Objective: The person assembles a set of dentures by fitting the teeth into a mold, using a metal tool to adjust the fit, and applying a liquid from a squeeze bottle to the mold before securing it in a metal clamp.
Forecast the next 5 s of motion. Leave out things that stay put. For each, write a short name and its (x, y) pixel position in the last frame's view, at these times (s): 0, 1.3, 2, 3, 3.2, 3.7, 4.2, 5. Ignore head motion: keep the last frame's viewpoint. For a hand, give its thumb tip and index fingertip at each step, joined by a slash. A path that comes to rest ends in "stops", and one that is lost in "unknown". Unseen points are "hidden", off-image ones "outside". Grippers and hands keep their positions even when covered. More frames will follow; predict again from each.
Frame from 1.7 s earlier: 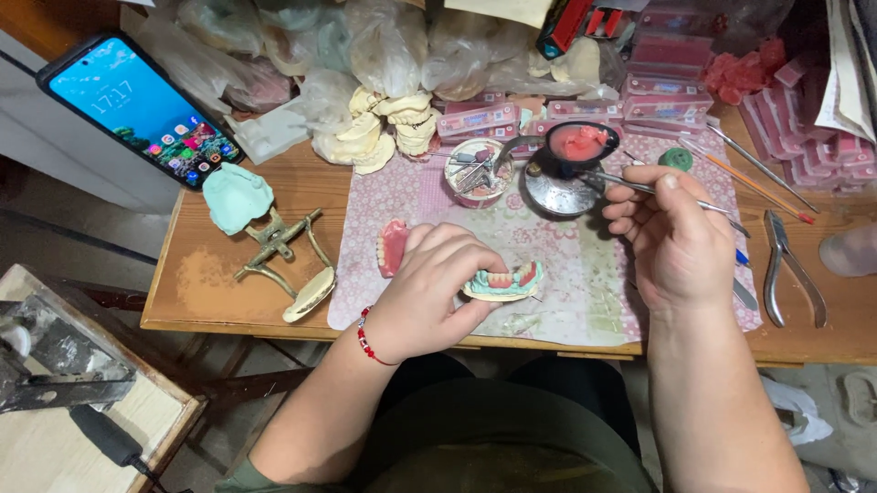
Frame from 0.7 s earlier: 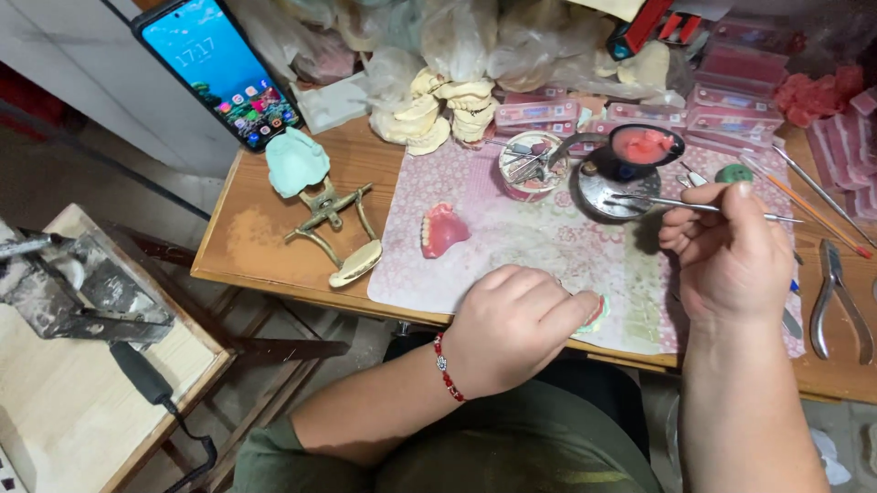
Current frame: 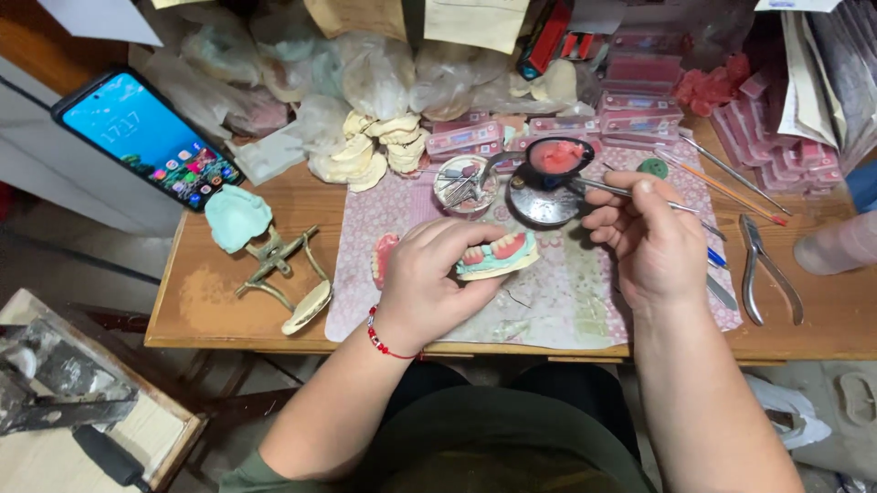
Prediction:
lower dental cast with wax gums and teeth: (496, 256) (488, 259) (471, 275) stops
thin metal wax tool: (644, 199) (626, 264) (607, 297) stops
pink upper denture: (384, 259) (384, 259) (384, 259) (232, 318) (260, 289) (265, 273) (182, 268) (172, 340)
brass articulator half with mint-green cast: (255, 236) (255, 236) (252, 237) (273, 277) (276, 273) (263, 293) (224, 278) (224, 322)
brass articulator half with cream plaster base: (296, 293) (296, 293) (297, 298) (312, 330) (321, 333) (313, 369) (313, 338) (320, 354)
left hand: (501, 269)/(504, 234) (482, 309)/(487, 261) (254, 253)/(193, 206) (285, 288)/(251, 238) (290, 289)/(259, 243) (219, 294)/(264, 246) (126, 271)/(209, 242) (113, 387)/(160, 294)
right hand: (642, 185)/(613, 177) (646, 279)/(636, 261) (468, 328)/(441, 319) (236, 303)/(218, 297) (243, 292)/(231, 279) (258, 275)/(250, 265) (303, 393)/(312, 269) (309, 268)/(290, 284)

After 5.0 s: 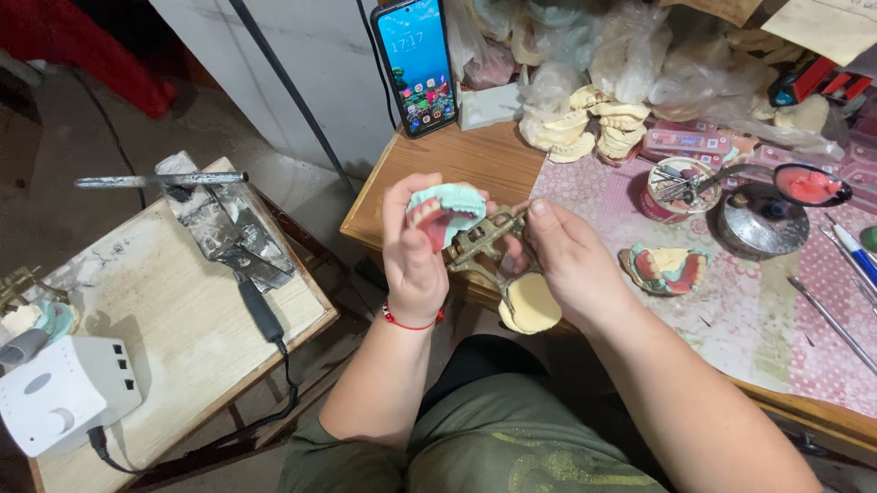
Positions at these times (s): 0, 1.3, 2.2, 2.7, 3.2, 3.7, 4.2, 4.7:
pink upper denture: (434, 220) (577, 233) (630, 195) (696, 200) (701, 206) (710, 210) (713, 209) (718, 211)
brass articulator half with mint-green cast: (463, 223) (587, 263) (618, 258) stops
brass articulator half with cream plaster base: (521, 283) (463, 192) stops
translucent squeeze bottle with metal nozzle: hidden hidden outside (784, 318) (737, 290) (733, 284) (745, 283) (749, 277)
left hand: (405, 236)/(435, 179) (565, 207)/(585, 206) (628, 179)/(635, 162) (673, 197)/(686, 178) (676, 194)/(702, 190) (686, 199)/(704, 194) (690, 201)/(704, 195) (691, 208)/(708, 203)
right hand: (535, 206)/(503, 216) (826, 253)/(862, 208) outside (744, 341)/(818, 303) (693, 299)/(777, 265) (689, 286)/(777, 268) (706, 283)/(787, 272) (709, 275)/(783, 265)

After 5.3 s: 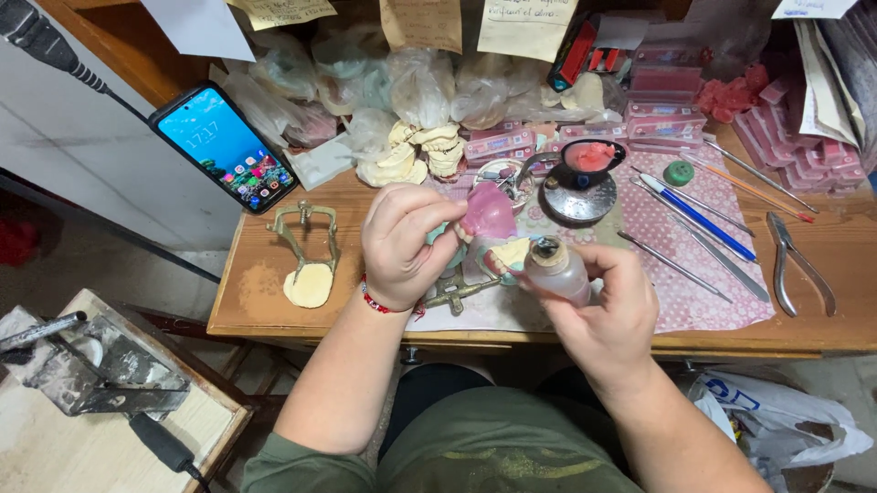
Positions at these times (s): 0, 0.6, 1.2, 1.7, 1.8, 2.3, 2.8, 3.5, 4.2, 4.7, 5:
translucent squeeze bottle with metal nozzle: (556, 271) (557, 272) (564, 259) (569, 265) (563, 258) (531, 260) (556, 251) (542, 254) (546, 262) (548, 264) (530, 269)
left hand: (464, 212)/(464, 206) (463, 215)/(462, 206) (465, 216)/(468, 215) (466, 220)/(472, 215) (466, 220)/(472, 215) (464, 220)/(474, 215) (463, 222)/(473, 218) (466, 226)/(473, 221) (459, 217)/(469, 213) (452, 211)/(459, 207) (455, 211)/(457, 205)
right hand: (531, 276)/(575, 255) (540, 275)/(579, 254) (544, 263)/(583, 244) (543, 275)/(590, 237) (543, 278)/(588, 230) (522, 281)/(552, 234) (544, 264)/(583, 220) (526, 265)/(562, 224) (536, 271)/(568, 233) (537, 274)/(569, 239) (523, 279)/(551, 247)

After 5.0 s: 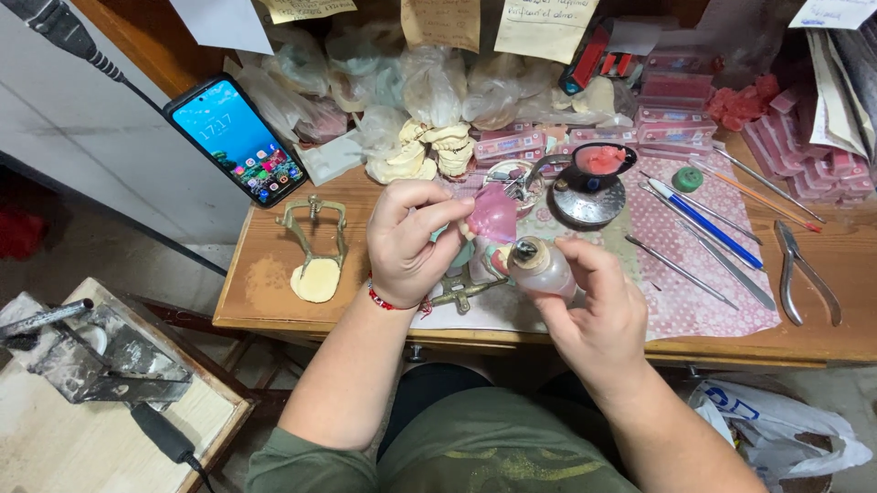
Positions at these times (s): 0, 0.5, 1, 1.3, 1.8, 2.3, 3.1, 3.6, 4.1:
pink upper denture: (489, 215) (483, 212) (487, 212) (489, 215) (488, 220) (492, 228) (471, 218) (464, 209) (417, 202)
translucent squeeze bottle with metal nozzle: (541, 270) (553, 271) (545, 272) (565, 264) (565, 257) (555, 256) outside outside hidden
left hand: (469, 209)/(473, 203) (464, 206)/(464, 196) (468, 207)/(469, 199) (467, 208)/(469, 202) (464, 210)/(474, 209) (469, 220)/(479, 219) (454, 217)/(444, 206) (446, 203)/(435, 197) (408, 195)/(407, 176)
right hand: (534, 279)/(563, 247) (547, 281)/(574, 251) (546, 281)/(568, 252) (558, 275)/(590, 241) (558, 268)/(591, 230) (544, 272)/(574, 230) (863, 277)/outside outside (739, 319)/(778, 312)

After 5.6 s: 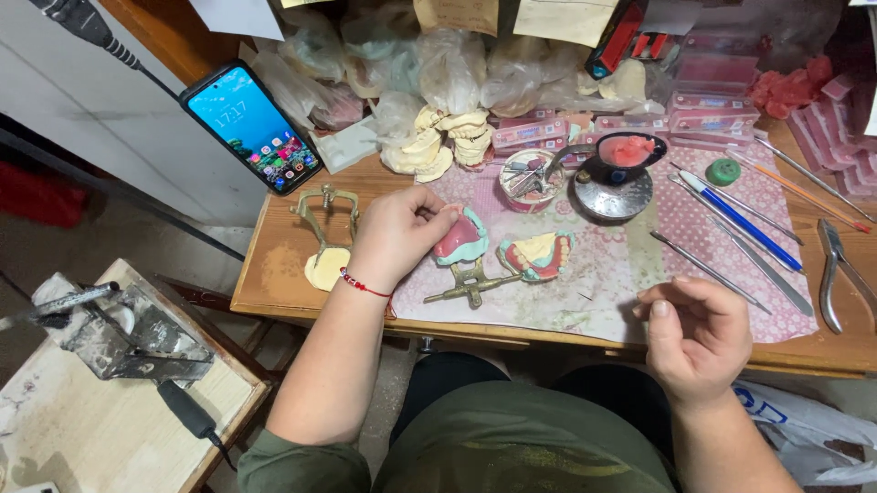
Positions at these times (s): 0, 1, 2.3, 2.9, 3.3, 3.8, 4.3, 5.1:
pink upper denture: (454, 236) (451, 246) (449, 309) (463, 339) (473, 332) (465, 312) (466, 315) (469, 303)
brass articulator half with mint-green cast: (466, 259) (465, 269) (474, 284) (480, 306) (490, 297) (466, 269) (468, 269) (472, 265)
left hand: (455, 214)/(441, 225) (447, 226)/(459, 228) (456, 357)/(445, 257) (477, 376)/(476, 281) (489, 362)/(469, 272) (495, 329)/(444, 254) (497, 324)/(449, 256) (495, 318)/(457, 249)
right hand: (659, 305)/(683, 288) (656, 301)/(677, 283) (520, 285)/(514, 226) (522, 296)/(507, 236) (534, 302)/(553, 252) (473, 388)/(494, 354) (468, 383)/(476, 346) (488, 379)/(495, 357)

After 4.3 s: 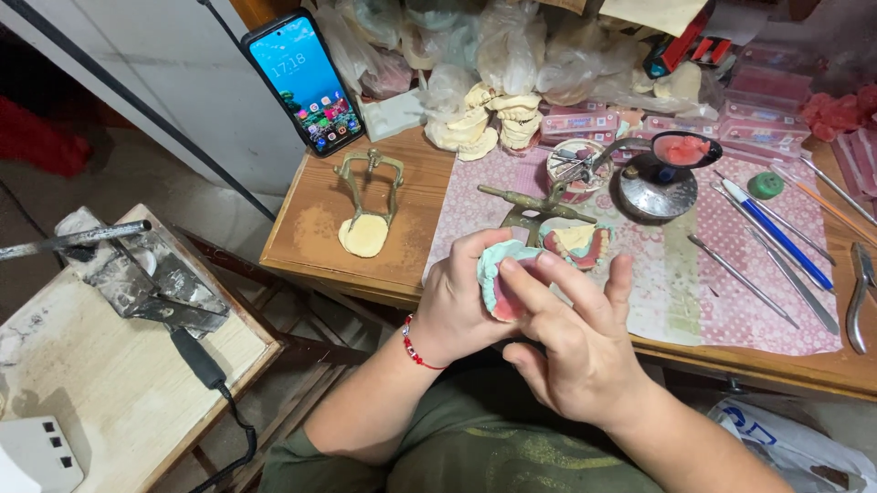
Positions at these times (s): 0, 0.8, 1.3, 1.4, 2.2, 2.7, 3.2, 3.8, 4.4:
pink upper denture: (510, 293) (515, 281) stops
brass articulator half with mint-green cast: (517, 248) (522, 244) (520, 235) (519, 237) (516, 232) (511, 234) (514, 234) (516, 229) (518, 228)
left hand: (534, 306)/(496, 234) (534, 300)/(505, 229) (535, 296)/(497, 225) (535, 294)/(498, 224) (524, 270)/(494, 221) (530, 294)/(489, 224) (545, 292)/(492, 223) stops
right hand: (513, 356)/(521, 322) (533, 355)/(539, 335) (519, 348)/(532, 340) (517, 349)/(527, 336) (487, 361)/(511, 326) (511, 325)/(577, 248) (491, 340)/(549, 259) (508, 334)/(553, 241) (507, 334)/(544, 249)

